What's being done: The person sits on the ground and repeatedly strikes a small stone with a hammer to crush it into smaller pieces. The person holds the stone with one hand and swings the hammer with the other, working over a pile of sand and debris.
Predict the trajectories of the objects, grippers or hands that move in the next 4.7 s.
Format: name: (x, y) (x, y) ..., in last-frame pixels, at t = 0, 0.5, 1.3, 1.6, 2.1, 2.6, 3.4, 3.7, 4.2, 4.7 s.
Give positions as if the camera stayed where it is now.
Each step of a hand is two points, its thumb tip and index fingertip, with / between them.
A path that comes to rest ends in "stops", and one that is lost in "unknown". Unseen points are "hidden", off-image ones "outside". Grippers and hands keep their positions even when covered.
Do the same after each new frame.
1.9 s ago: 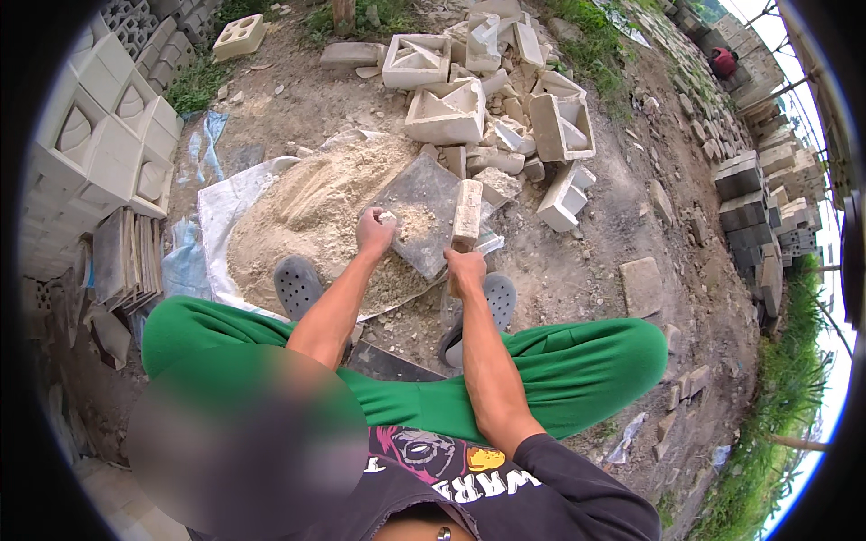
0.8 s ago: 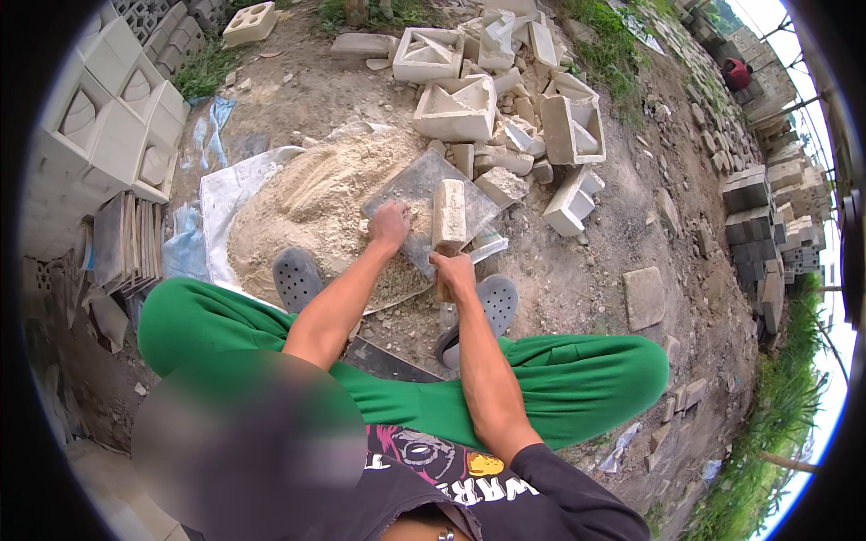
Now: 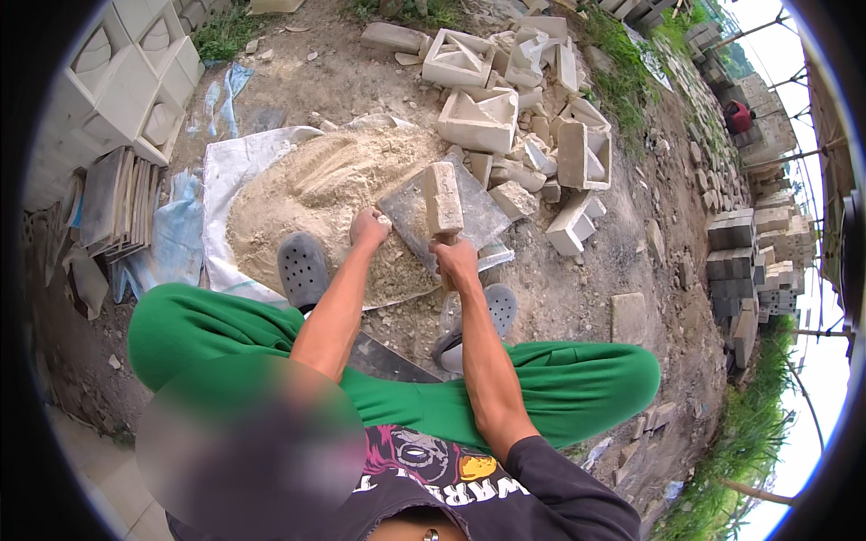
wooden mallet: (442, 203) (440, 213) (453, 209) (461, 185) (454, 213) (475, 223) (463, 226) stops
small pale stone: (383, 219) (380, 221) (380, 224) (381, 225) (372, 224) (426, 208) stops
left hand: (388, 227)/(381, 221) (386, 229)/(376, 219) (384, 235)/(377, 217) (385, 236)/(377, 218) (382, 232)/(370, 215) (422, 220)/(419, 198) (421, 209)/(416, 202) (426, 212)/(419, 200) stops
right hand: (434, 247)/(440, 252) (430, 256)/(436, 263) (439, 249)/(444, 259) (442, 226)/(446, 234) (437, 249)/(440, 259) (453, 255)/(454, 264) (444, 261)/(448, 267) stops

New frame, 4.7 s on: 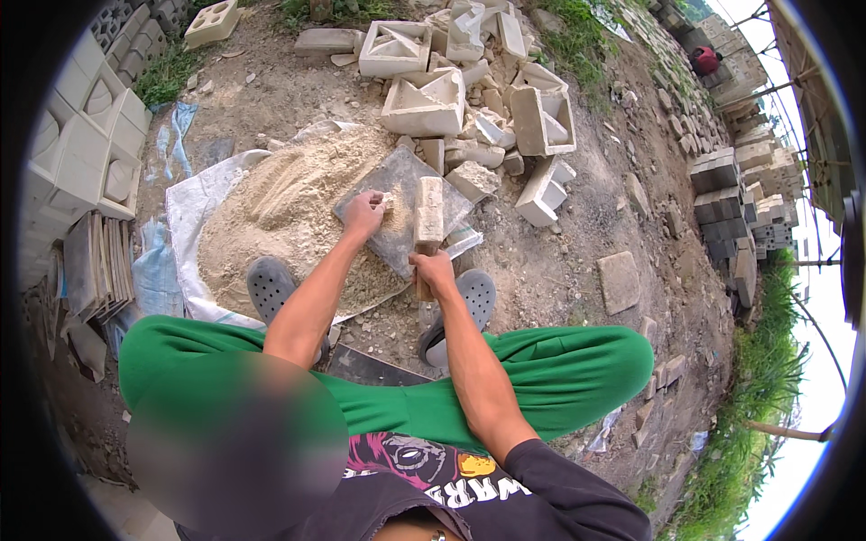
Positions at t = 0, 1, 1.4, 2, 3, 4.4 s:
wooden mallet: (429, 215) (397, 209) (440, 209) (433, 213) (429, 214) (421, 210)
small pale stone: (386, 200) (355, 212) (363, 213) (369, 218) hidden hidden
left hand: (384, 205)/(381, 196) (363, 207)/(362, 206) (369, 218)/(364, 208) (377, 226)/(369, 221) (393, 221)/(389, 210) (377, 221)/(378, 205)
right hand: (411, 256)/(414, 262) (393, 252)/(399, 259) (421, 246)/(422, 253) (411, 254)/(413, 261) (411, 254)/(415, 260) (402, 254)/(407, 259)

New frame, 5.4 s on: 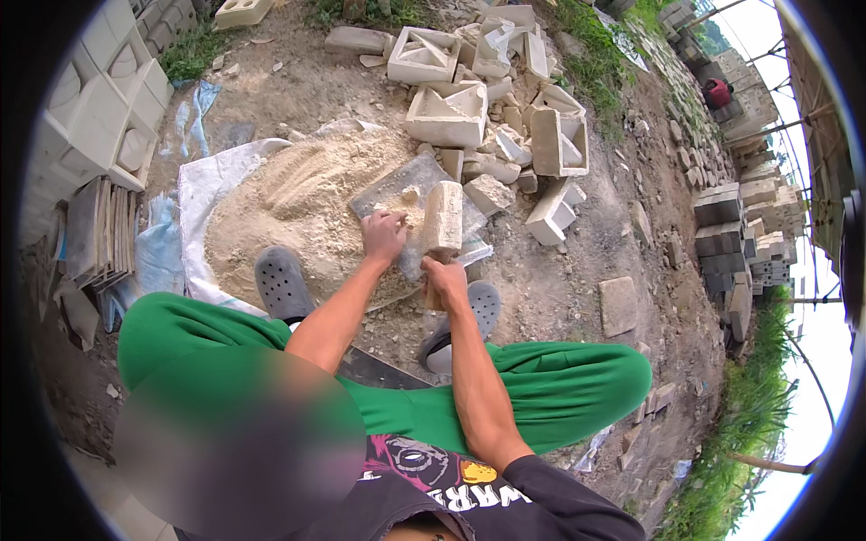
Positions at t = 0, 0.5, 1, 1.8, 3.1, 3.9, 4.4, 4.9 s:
wooden mallet: (442, 222) (427, 222) (446, 198) (442, 197) (435, 205) (426, 225) (431, 205) (425, 211)
left hand: (404, 230)/(403, 217) (378, 224)/(375, 211) (387, 231)/(384, 220) (398, 228)/(398, 222) (400, 224)/(401, 220) (392, 226)/(392, 222) (387, 213)/(388, 199) (383, 215)/(382, 211)
right hand: (423, 262)/(426, 268) (412, 261)/(419, 267) (423, 243)/(429, 249) (416, 243)/(422, 248) (415, 249)/(421, 255) (412, 265)/(419, 273) (410, 249)/(417, 252) (407, 253)/(416, 258)

